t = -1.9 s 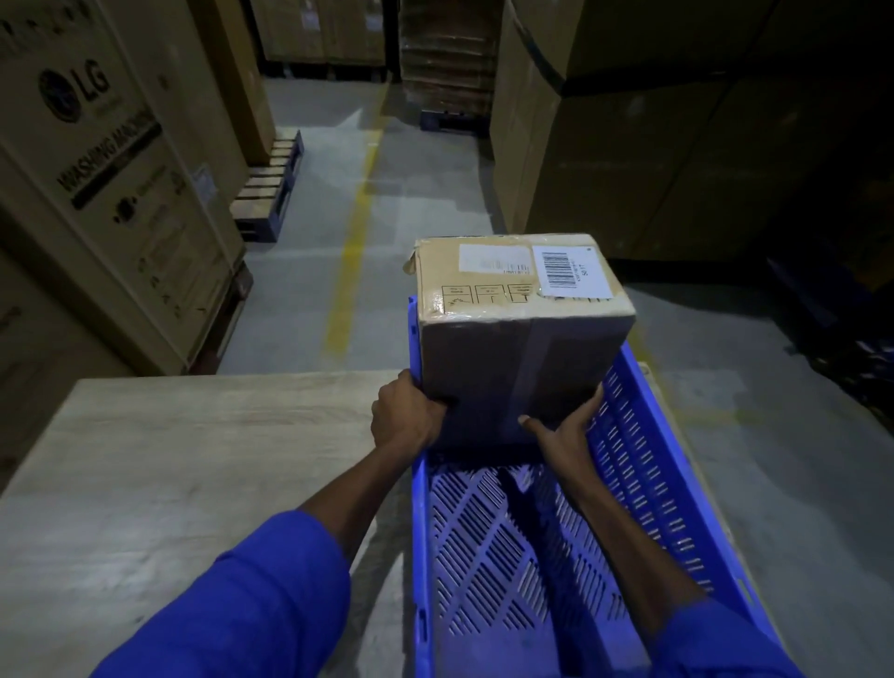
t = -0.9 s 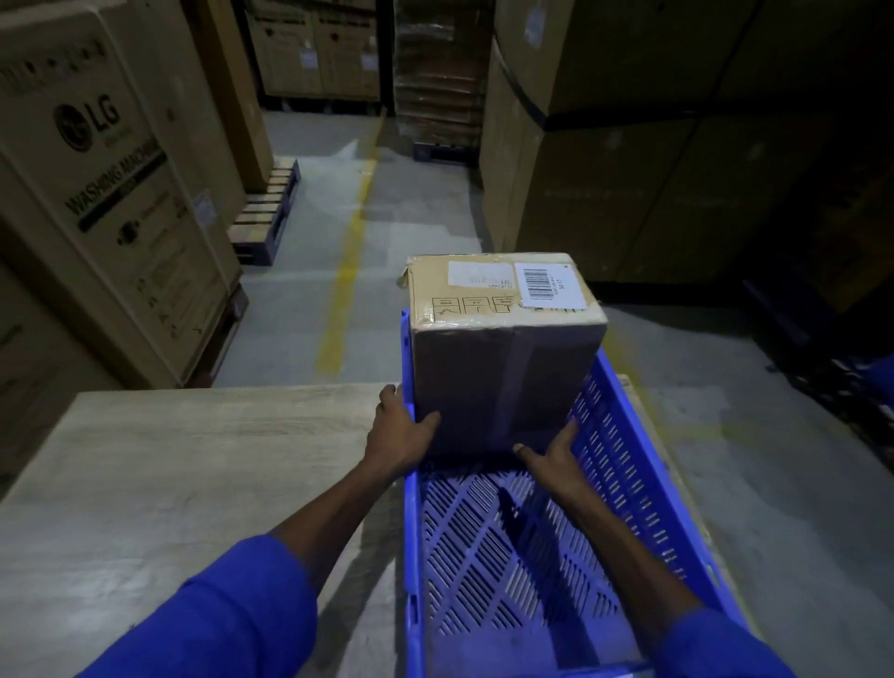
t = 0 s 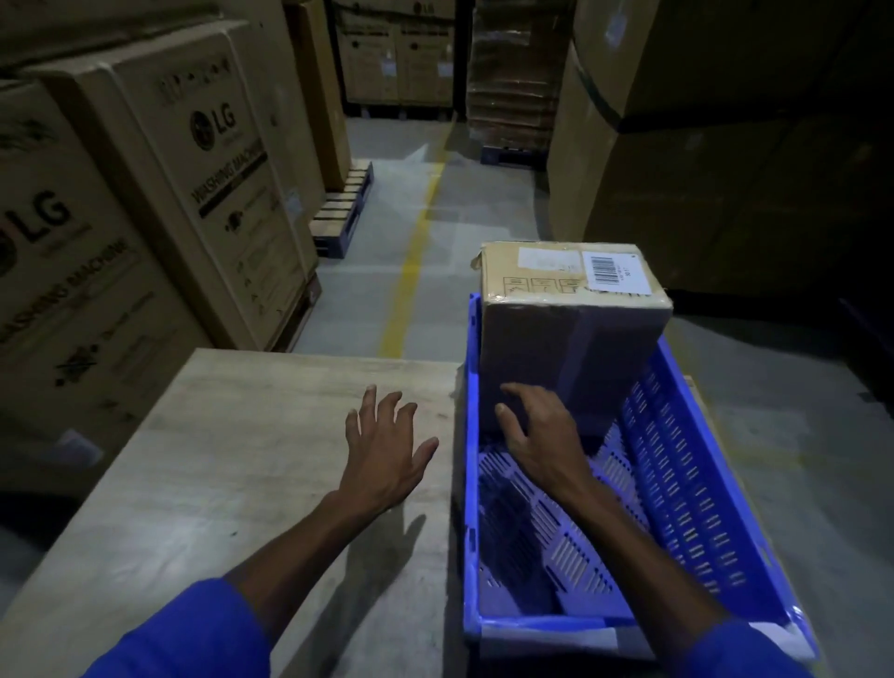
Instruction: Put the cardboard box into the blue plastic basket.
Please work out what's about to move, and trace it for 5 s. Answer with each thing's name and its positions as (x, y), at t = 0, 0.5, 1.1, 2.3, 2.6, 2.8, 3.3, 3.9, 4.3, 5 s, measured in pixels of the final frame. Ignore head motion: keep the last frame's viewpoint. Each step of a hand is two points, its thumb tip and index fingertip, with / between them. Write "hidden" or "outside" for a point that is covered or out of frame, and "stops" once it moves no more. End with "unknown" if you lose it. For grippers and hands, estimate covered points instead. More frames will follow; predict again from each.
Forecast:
taped brown PICO cardboard box: hidden hidden outside outside outside outside outside (42, 497) (163, 528) (185, 467)
left hand: (433, 435)/(412, 405) (343, 447)/(328, 409) outside outside outside outside outside outside (6, 602)/outside (87, 535)/(36, 516)
right hand: (502, 407)/(506, 392) (419, 411)/(435, 389) (59, 475)/(88, 438) outside outside outside outside outside/(64, 506) (120, 557)/(188, 517) (78, 583)/(140, 504)

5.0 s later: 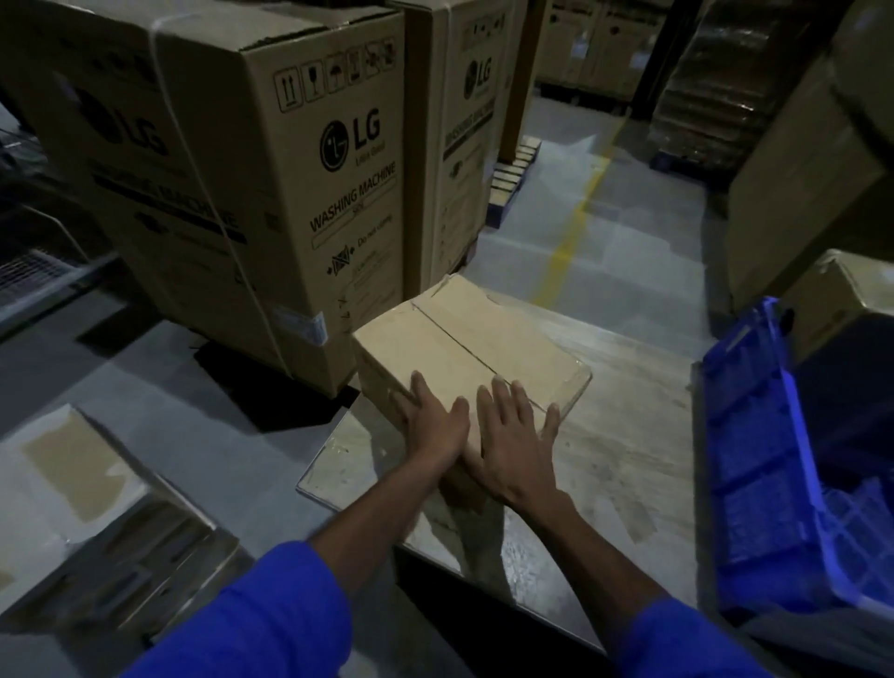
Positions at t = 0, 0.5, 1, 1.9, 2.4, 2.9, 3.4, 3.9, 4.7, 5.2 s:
taped brown PICO cardboard box: (468, 370) (495, 391) (512, 393) (537, 386) (531, 406) (530, 390) (523, 397) (526, 397) (546, 376) (540, 377)
left hand: (459, 397)/(413, 369) (419, 341)/(395, 322) (442, 348)/(432, 338) (432, 272)/(458, 309) (440, 295)/(468, 327) (438, 286)/(465, 315) (433, 346)/(451, 328) (459, 357)/(459, 324) (464, 296)/(459, 309) (465, 309)/(447, 314)
right hand: (457, 431)/(484, 387) (526, 443)/(532, 400) (573, 412)/(606, 399) (670, 393)/(638, 398) unknown

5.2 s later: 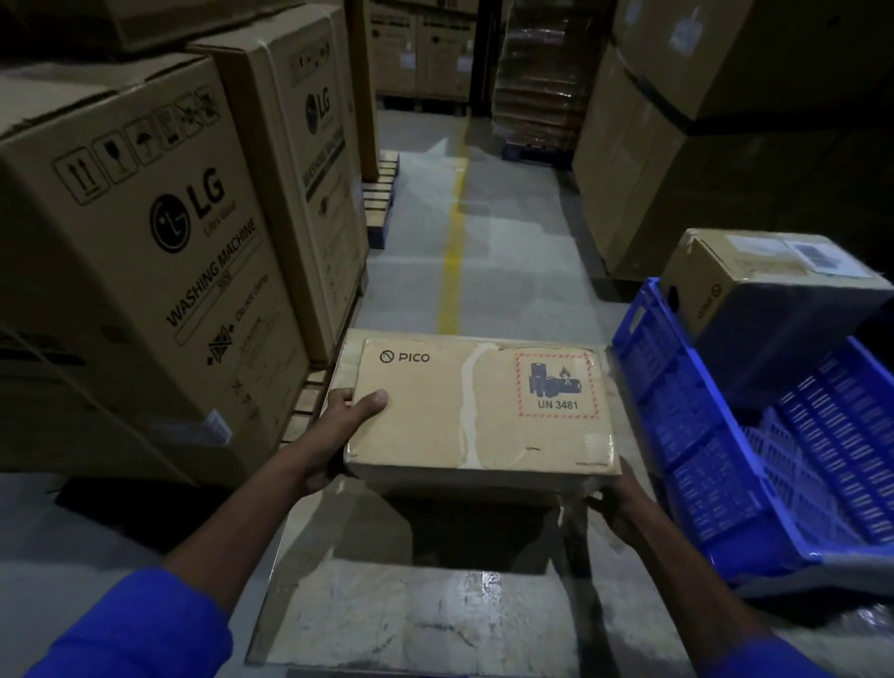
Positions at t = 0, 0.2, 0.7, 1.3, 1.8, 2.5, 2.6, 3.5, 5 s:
taped brown PICO cardboard box: (482, 419) (468, 414) (498, 406) (494, 408) (447, 392) (489, 419) (479, 415) (470, 400) (468, 453)
left hand: (389, 396)/(367, 393) (367, 388)/(355, 392) (395, 407)/(412, 402) (417, 355)/(426, 358) (330, 362)/(341, 352) (398, 380)/(399, 387) (380, 381)/(384, 385) (379, 327)/(406, 356) (398, 412)/(379, 420)
right hand: (578, 452)/(568, 447) (567, 449)/(556, 452) (609, 366)/(592, 372) (597, 379)/(575, 382) (564, 419)/(553, 435) (600, 424)/(587, 423) (579, 435)/(568, 442) (566, 379)/(556, 376) (539, 417)/(537, 424)

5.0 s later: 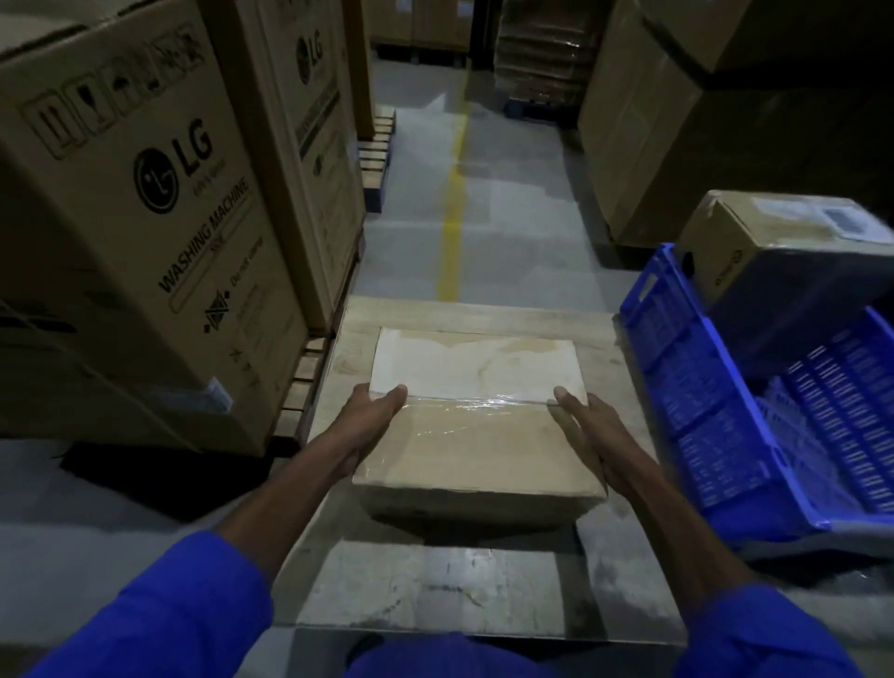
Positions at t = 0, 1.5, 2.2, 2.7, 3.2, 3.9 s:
taped brown PICO cardboard box: (478, 424) (480, 397) (482, 388) (482, 390) (481, 388) (477, 402)
left hand: (406, 381)/(385, 390) (357, 327)/(370, 340) (430, 353)/(372, 333) (431, 355)/(373, 333) (431, 347)/(387, 332) (382, 368)/(360, 358)
right hand: (552, 387)/(548, 394) (617, 346)/(577, 362) (531, 360)/(579, 348) (532, 365)/(580, 346) (533, 361)/(575, 344) (586, 368)/(586, 370)

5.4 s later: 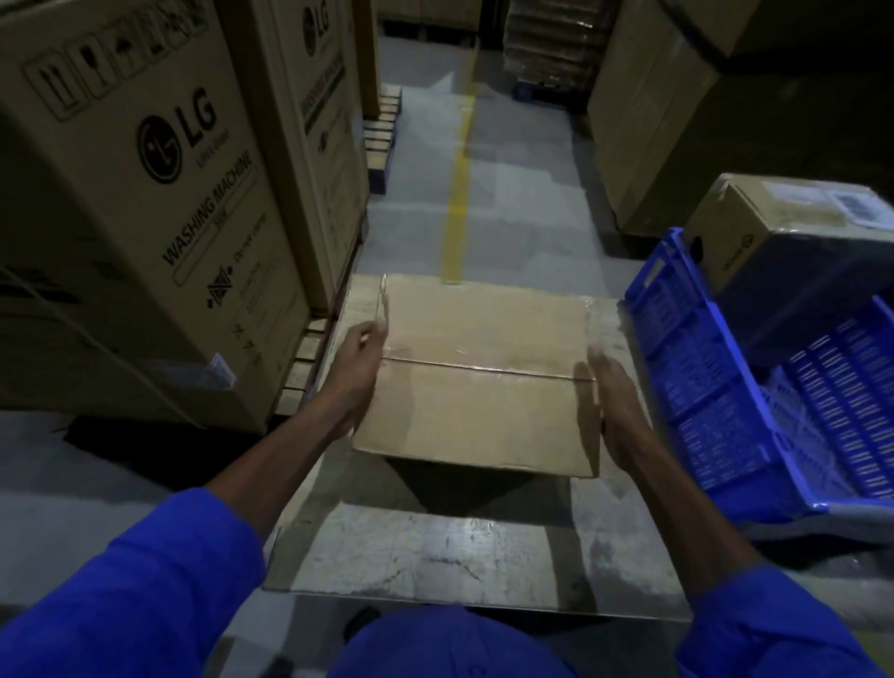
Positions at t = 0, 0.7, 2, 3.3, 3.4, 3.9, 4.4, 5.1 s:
taped brown PICO cardboard box: (483, 375) (492, 366) (461, 340) (495, 358) (478, 352) (476, 341) (497, 378) (486, 341)
left hand: (382, 318)/(385, 326) (433, 320)/(387, 312) (363, 306)/(346, 287) (457, 300)/(421, 288) (430, 297)/(395, 288) (356, 320)/(361, 317) (413, 335)/(401, 338) (364, 343)/(372, 351)
right hand: (588, 342)/(576, 357) (554, 327)/(600, 316) (598, 355)/(570, 378) (558, 304)/(577, 298) (599, 289)/(569, 303) (618, 356)/(601, 368) (616, 378)/(604, 382) (640, 323)/(592, 340)

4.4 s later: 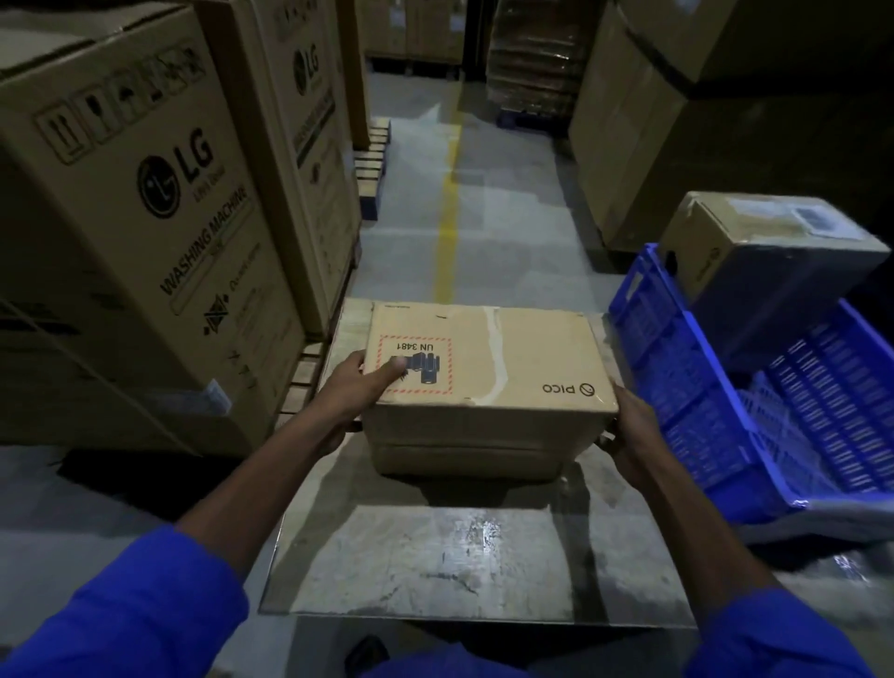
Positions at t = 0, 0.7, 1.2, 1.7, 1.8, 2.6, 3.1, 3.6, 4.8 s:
taped brown PICO cardboard box: (485, 391) (473, 356) (474, 374) (473, 375) (473, 374) (496, 363) (500, 385) (549, 358) (569, 311)
left hand: (402, 353)/(392, 356) (355, 362)/(364, 370) (422, 314)/(410, 325) (414, 314)/(407, 317) (380, 304)/(408, 324) (341, 344)/(354, 353) (437, 399)/(407, 372) (486, 374)/(456, 367) (505, 328)/(496, 320)
right hand: (599, 388)/(588, 392) (616, 333)/(573, 351) (523, 327)/(550, 323) (522, 330)/(546, 319) (536, 320)/(544, 323) (617, 364)/(591, 371) (617, 405)/(577, 444) (613, 383)/(611, 398) (631, 342)/(620, 365)

